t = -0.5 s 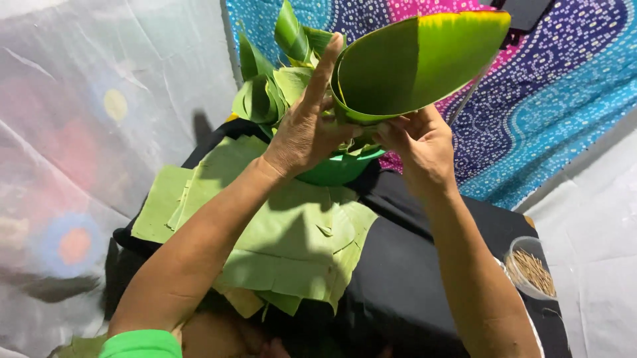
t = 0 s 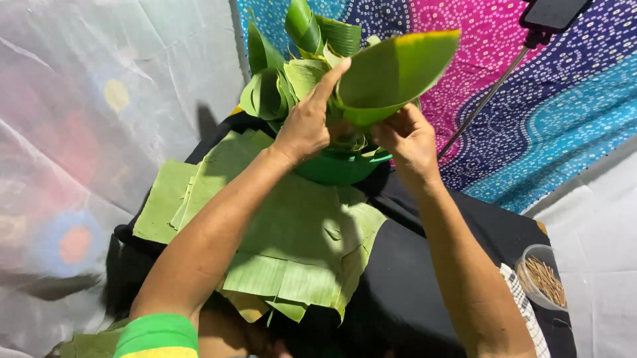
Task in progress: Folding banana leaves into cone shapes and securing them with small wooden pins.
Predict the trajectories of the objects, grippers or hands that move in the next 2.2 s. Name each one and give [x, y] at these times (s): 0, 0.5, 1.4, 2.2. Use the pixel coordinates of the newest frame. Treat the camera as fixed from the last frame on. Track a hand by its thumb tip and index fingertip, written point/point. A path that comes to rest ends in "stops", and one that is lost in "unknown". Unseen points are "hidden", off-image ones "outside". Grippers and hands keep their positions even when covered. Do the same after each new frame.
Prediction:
banana leaf cone with yellow edge: [391, 78] [360, 116] stops
flat pale green banana leaf sheet: [281, 207] [281, 207] [281, 207] [263, 202]
left hand: [352, 130]/[349, 65] [336, 134]/[330, 115] [209, 202]/[198, 188] [201, 202]/[188, 198]
right hand: [373, 130]/[381, 106] [367, 143]/[378, 118] [341, 225]/[348, 214] [336, 208]/[338, 212]

